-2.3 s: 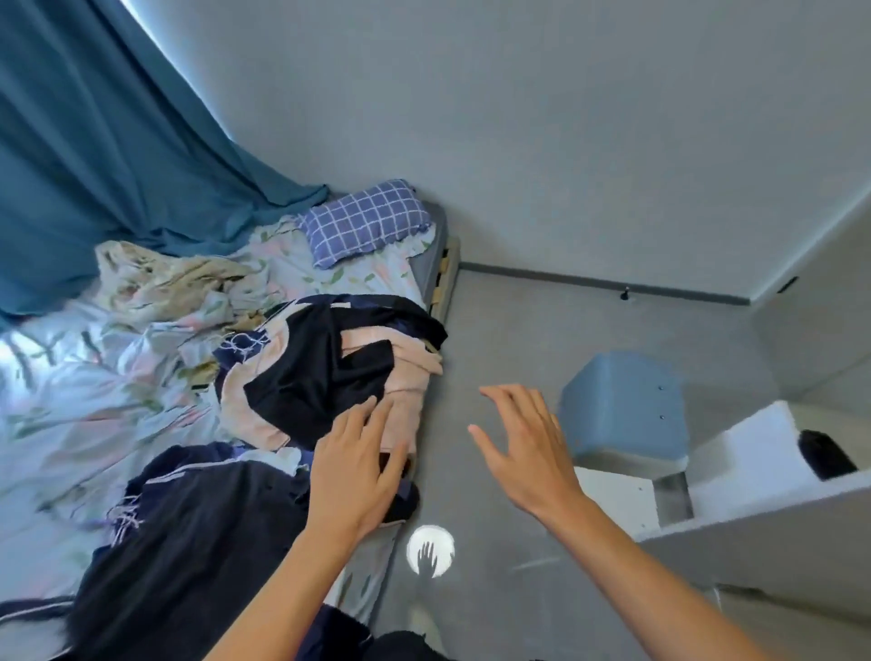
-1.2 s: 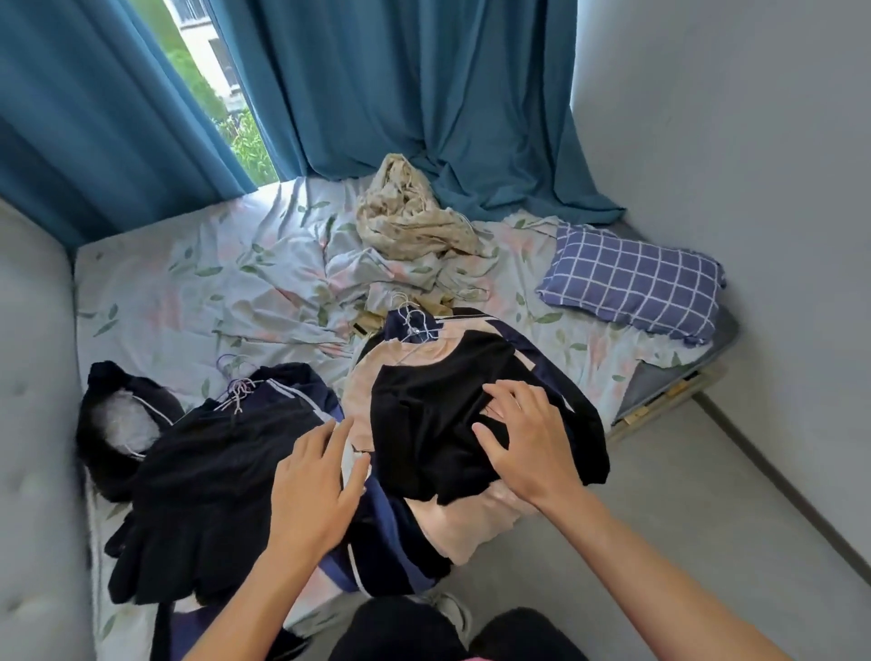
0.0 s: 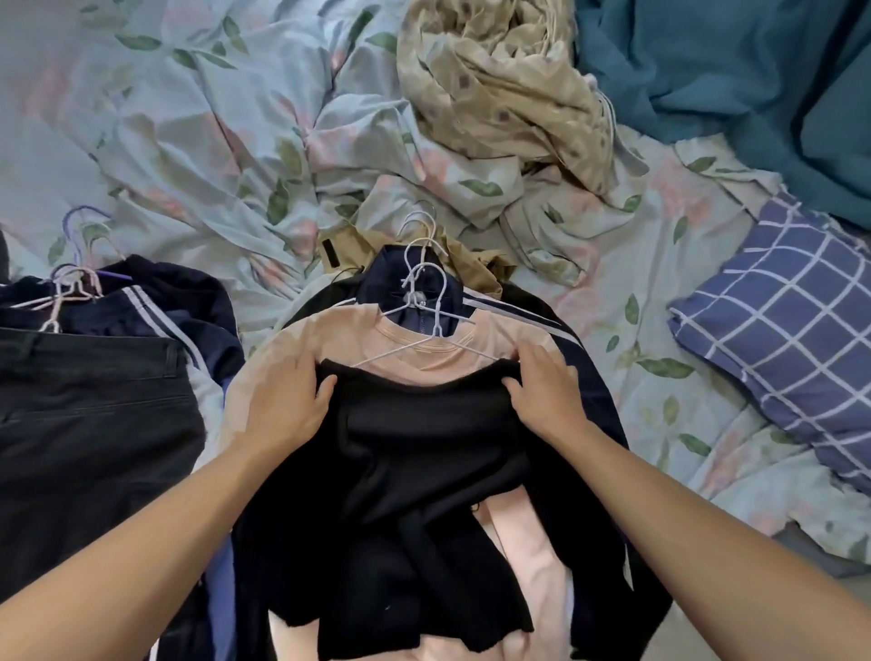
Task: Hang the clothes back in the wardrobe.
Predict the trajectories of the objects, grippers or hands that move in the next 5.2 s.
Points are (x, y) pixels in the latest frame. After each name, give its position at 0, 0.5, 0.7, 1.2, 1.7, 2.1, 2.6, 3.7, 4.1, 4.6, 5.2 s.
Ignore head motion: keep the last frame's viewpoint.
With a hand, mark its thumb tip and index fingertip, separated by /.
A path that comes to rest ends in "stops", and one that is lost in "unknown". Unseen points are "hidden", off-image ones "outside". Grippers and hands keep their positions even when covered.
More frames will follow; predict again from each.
black long-sleeved top on hanger: (415, 484) (418, 458) (416, 457) (412, 483) (305, 633) hidden hidden hidden hidden hidden hidden
pink T-shirt on hanger: (524, 545) (522, 533) (520, 539) (517, 558) outside hidden hidden hidden hidden hidden hidden
left hand: (330, 376)/(315, 371) (330, 338)/(330, 326) (325, 345)/(323, 331) (317, 361)/(316, 355) outside unknown
right hand: (507, 377)/(519, 365) (501, 346)/(515, 339) (497, 353)/(516, 345) (498, 363)/(518, 368) (535, 497)/(628, 503) unknown

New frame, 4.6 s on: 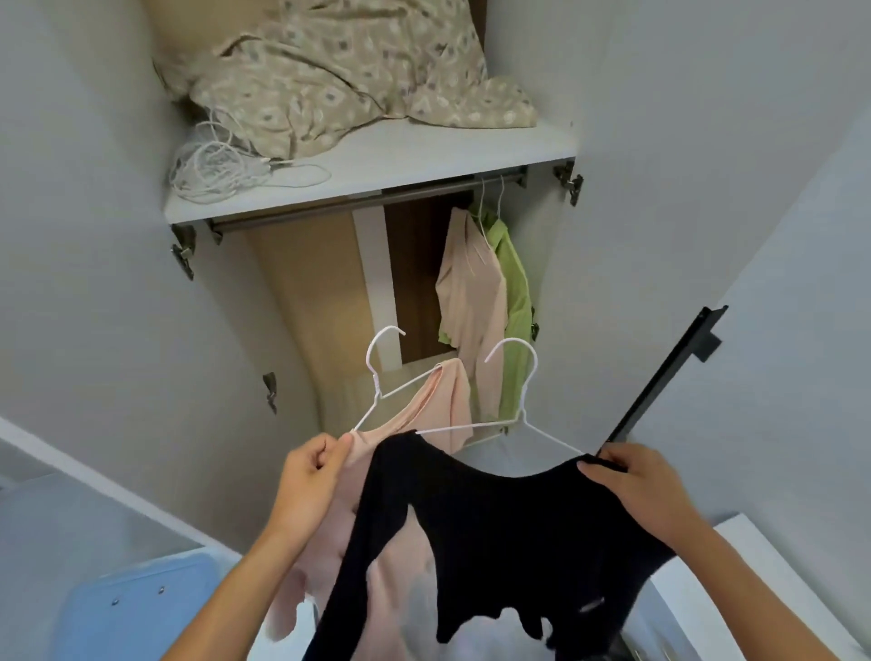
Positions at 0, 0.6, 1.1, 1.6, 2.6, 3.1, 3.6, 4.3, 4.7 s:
black long-sleeved top on hanger: (497, 538) (457, 385) (459, 343) (478, 311) (473, 312) (484, 306) (475, 309) (497, 301) (516, 295)
pink T-shirt on hanger: (367, 525) (354, 394) (373, 350) (412, 334) (420, 324) (428, 312) (440, 308) (470, 300) (495, 299)
left hand: (350, 437)/(333, 472) (354, 353)/(351, 376) (369, 324)/(375, 335) (393, 292)/(391, 308) (406, 259)/(407, 273) (415, 248)/(417, 262) (428, 242)/(427, 253) (470, 250)/(467, 246) (487, 242)/(479, 245)
right hand: (581, 463)/(614, 486) (496, 368)/(517, 378) (478, 301)/(473, 319) (467, 276)/(479, 289) (459, 250)/(468, 263) (473, 257)/(479, 253) (465, 275)/(462, 257) (502, 270)/(491, 259) (507, 271)/(504, 264)

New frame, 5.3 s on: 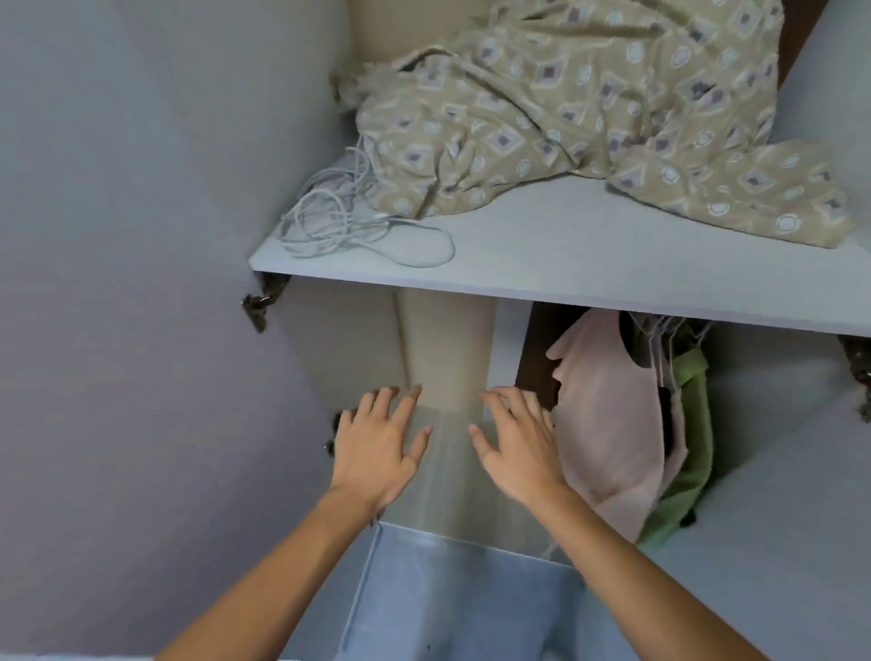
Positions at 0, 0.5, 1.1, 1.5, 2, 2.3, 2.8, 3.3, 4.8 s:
left hand: (425, 426)/(412, 393) (209, 659)/(164, 629) outside unknown
right hand: (473, 426)/(482, 395) (278, 579)/(262, 531) outside outside unknown

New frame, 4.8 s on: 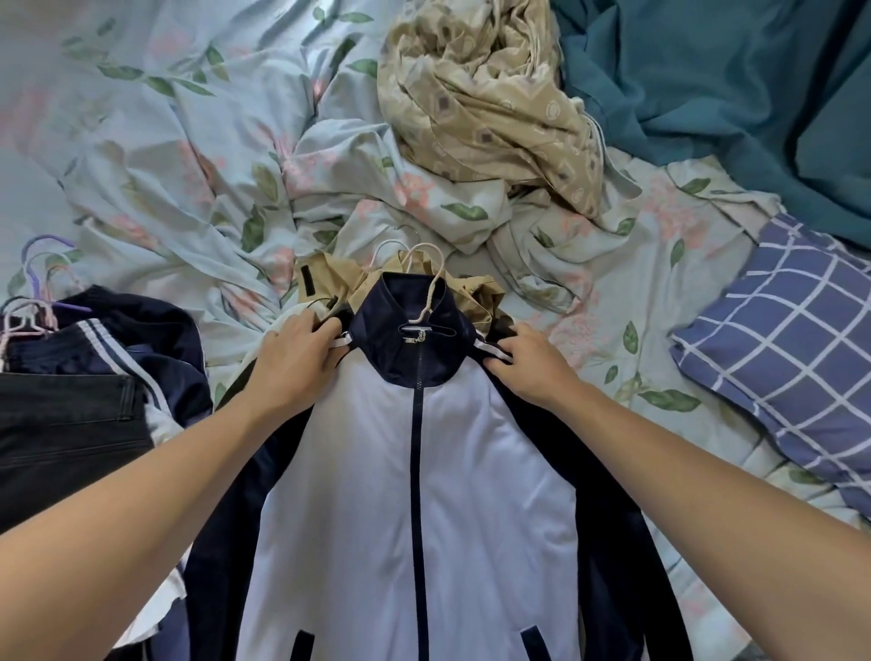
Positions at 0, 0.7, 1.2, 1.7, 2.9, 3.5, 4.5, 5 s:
navy and white track jacket on hanger: (419, 497) (420, 505) outside hidden hidden hidden hidden hidden
khaki and black jacket on hanger: (470, 300) (486, 310) (562, 602) hidden hidden hidden hidden hidden
left hand: (339, 345)/(327, 342) (338, 359)/(320, 372) outside unknown
right hand: (486, 359)/(501, 372) (503, 375)/(529, 391) outside unknown

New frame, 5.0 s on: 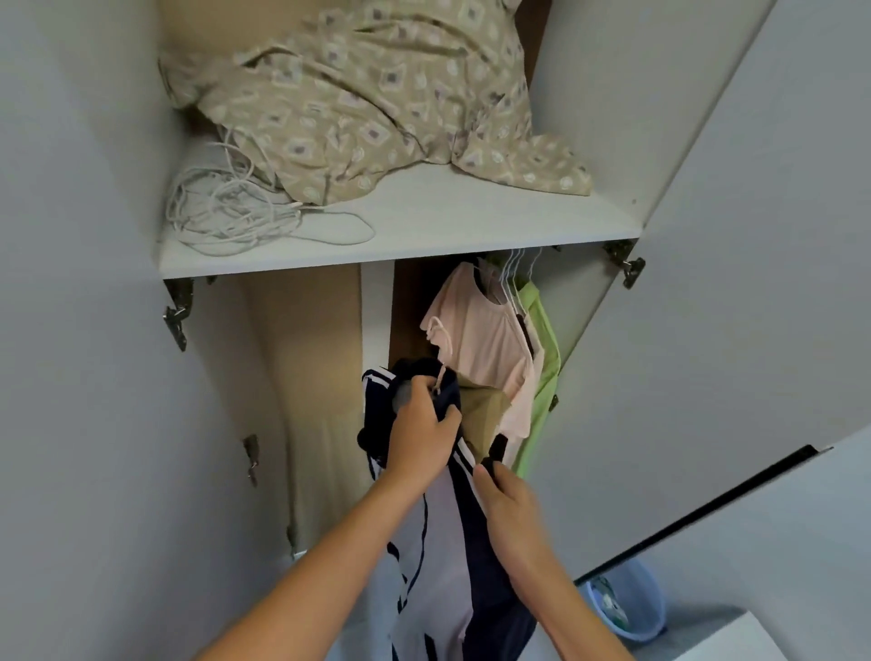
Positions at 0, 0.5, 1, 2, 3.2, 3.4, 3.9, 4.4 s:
navy and white track jacket on hanger: (435, 538) (445, 460) (445, 427) (432, 390) (466, 375) (485, 371) (502, 351) (472, 326)
khaki and black jacket on hanger: (483, 429) (497, 419) (492, 410) (491, 377) (509, 385) (523, 383) (530, 369) (513, 356)
left hand: (452, 405)/(443, 385) (447, 369)/(447, 352) (429, 328)/(425, 320) (421, 287)/(416, 275) (458, 365)/(457, 309) (482, 361)/(481, 304) (499, 353)/(485, 318) (385, 404)/(357, 374)
right hand: (477, 464)/(470, 489) (484, 396)/(470, 398) (488, 363)/(480, 381) (484, 318)/(480, 335) (508, 334)/(512, 326) (526, 334)/(528, 323) (524, 336)/(529, 327) (418, 379)/(415, 358)

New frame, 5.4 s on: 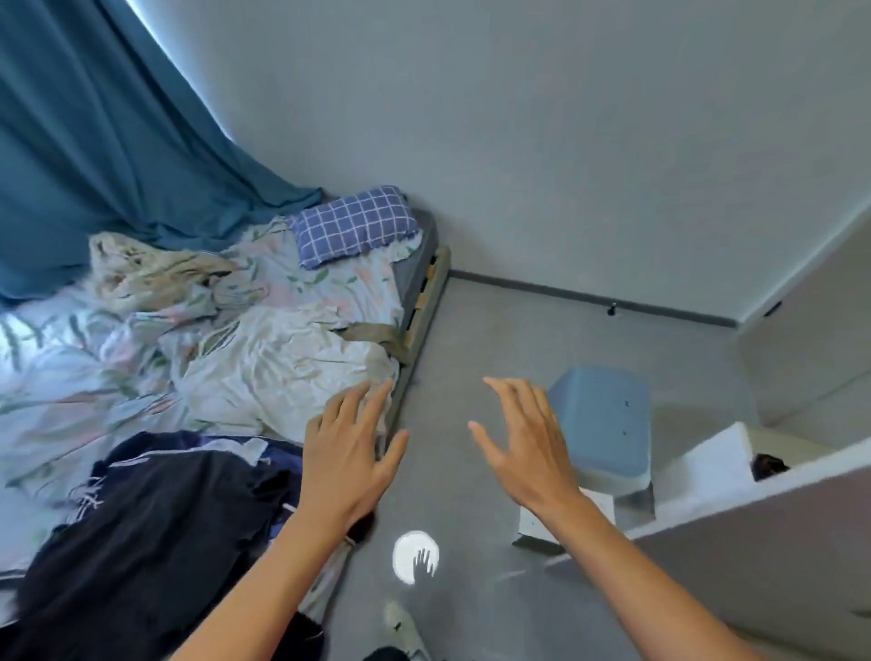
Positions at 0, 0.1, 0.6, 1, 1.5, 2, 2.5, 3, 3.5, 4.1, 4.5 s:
white T-shirt on hanger: (286, 368) (286, 368) (286, 368) (286, 368) (286, 368) (286, 368) (293, 378) (304, 376) (309, 385) (300, 376) (279, 342)
olive jacket on hanger: (374, 337) (374, 337) (374, 337) (374, 337) (374, 337) (374, 337) (374, 337) (374, 337) (237, 366) (234, 359) (244, 339)
left hand: (404, 431)/(387, 385) (354, 409)/(336, 367) (272, 357)/(250, 336) (241, 301)/(208, 293) (209, 323)/(187, 330) (232, 357)/(215, 364) (206, 361)/(196, 367) (227, 368)/(224, 377) (227, 378)/(222, 381) (223, 373)/(217, 373) (199, 326)/(200, 328)
right hand: (475, 423)/(486, 383) (427, 395)/(438, 357) (339, 315)/(343, 288) (293, 259)/(288, 240) (255, 268)/(249, 259) (263, 319)/(256, 312) (251, 321)/(244, 317) (270, 327)/(276, 321) (270, 333)/(276, 331) (267, 325)/(269, 316) (259, 283)/(261, 273)

